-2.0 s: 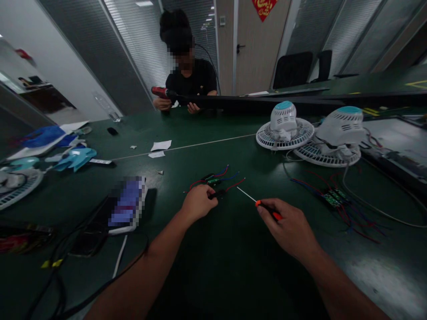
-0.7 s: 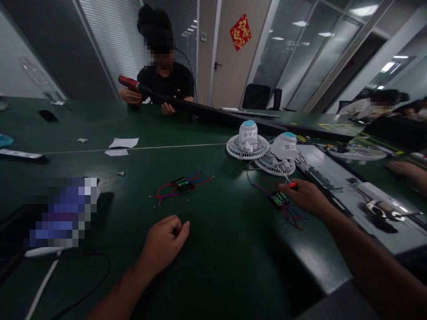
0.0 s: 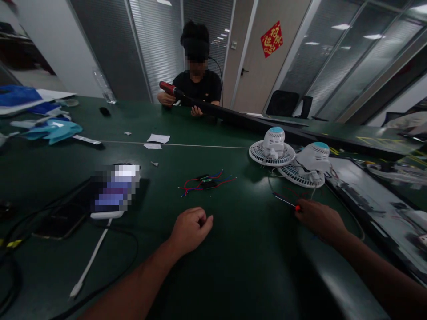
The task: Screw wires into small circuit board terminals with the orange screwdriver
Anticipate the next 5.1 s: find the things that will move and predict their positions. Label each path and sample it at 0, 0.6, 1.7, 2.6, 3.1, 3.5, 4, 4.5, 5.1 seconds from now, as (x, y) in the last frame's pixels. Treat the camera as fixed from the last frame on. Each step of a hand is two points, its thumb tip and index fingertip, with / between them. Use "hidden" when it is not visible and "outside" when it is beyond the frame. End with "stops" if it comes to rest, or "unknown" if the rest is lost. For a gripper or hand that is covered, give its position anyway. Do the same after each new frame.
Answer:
orange and black screwdriver: (305, 205) (292, 211) (225, 215) (223, 226) (222, 228) (222, 228) (223, 228) (228, 229) (231, 221)
small circuit board with red and blue wires: hidden hidden (209, 224) (194, 204) (195, 203) (196, 203) (197, 203) (200, 206) (201, 207)
left hand: (211, 217)/(202, 228) (211, 217)/(202, 228) (211, 205)/(213, 219) (191, 193)/(199, 207) (192, 191)/(198, 207) (194, 190)/(198, 208) (194, 191)/(198, 208) (198, 193)/(199, 207) (199, 195)/(198, 207)

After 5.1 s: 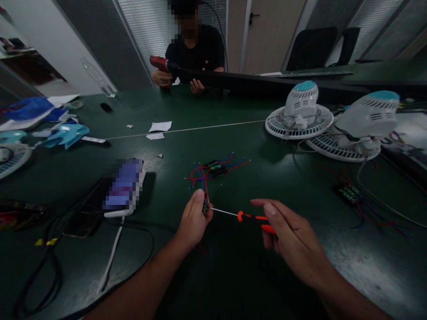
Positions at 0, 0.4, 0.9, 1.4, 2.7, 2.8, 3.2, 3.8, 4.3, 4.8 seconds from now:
right hand: (265, 205)/(250, 204) (259, 212)/(256, 197) (266, 208)/(253, 202) (258, 213)/(258, 198) (257, 208)/(257, 200) (257, 208)/(258, 199) (260, 204)/(253, 202) (260, 207)/(255, 201) (259, 209)/(256, 200) (263, 204)/(253, 202)

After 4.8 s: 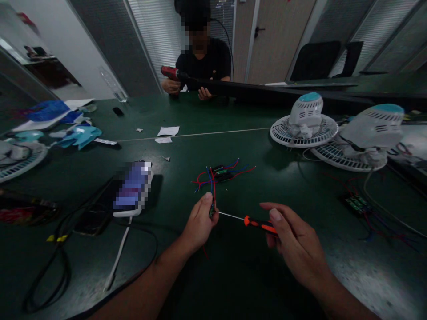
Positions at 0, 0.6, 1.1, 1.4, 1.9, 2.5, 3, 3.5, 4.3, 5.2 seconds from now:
right hand: (269, 210)/(259, 208) (264, 216)/(263, 205) (263, 214)/(265, 204) (268, 210)/(263, 204) (264, 212)/(267, 200) (266, 211)/(264, 204) (261, 214)/(265, 201) (270, 209)/(265, 203) (263, 214)/(266, 199) (262, 215)/(263, 201)

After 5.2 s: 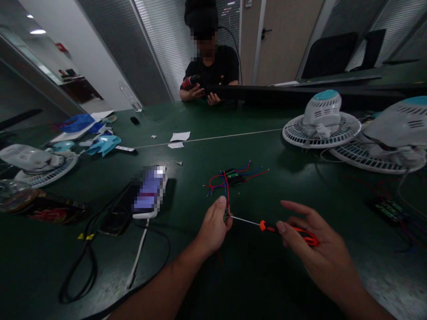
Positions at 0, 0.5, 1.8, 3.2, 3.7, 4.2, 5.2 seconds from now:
right hand: (278, 221)/(279, 206) (280, 219)/(275, 207) (284, 214)/(274, 208) (279, 220)/(277, 209) (286, 214)/(275, 211) (280, 219)/(278, 207) (282, 217)/(275, 209)

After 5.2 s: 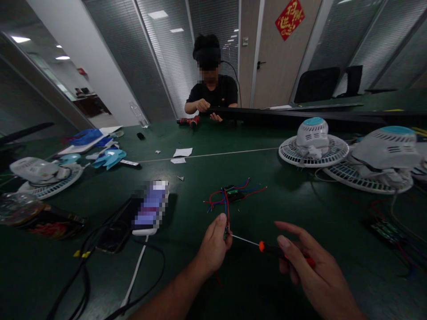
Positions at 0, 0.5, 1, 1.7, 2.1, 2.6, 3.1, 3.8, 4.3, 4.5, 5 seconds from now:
right hand: (279, 235)/(273, 228) (283, 233)/(273, 229) (278, 237)/(276, 225) (284, 232)/(274, 226) (279, 239)/(276, 223) (280, 238)/(277, 223) (282, 233)/(276, 223) (280, 235)/(277, 222) (279, 236)/(275, 224) (280, 236)/(275, 225) (278, 238)/(279, 221)

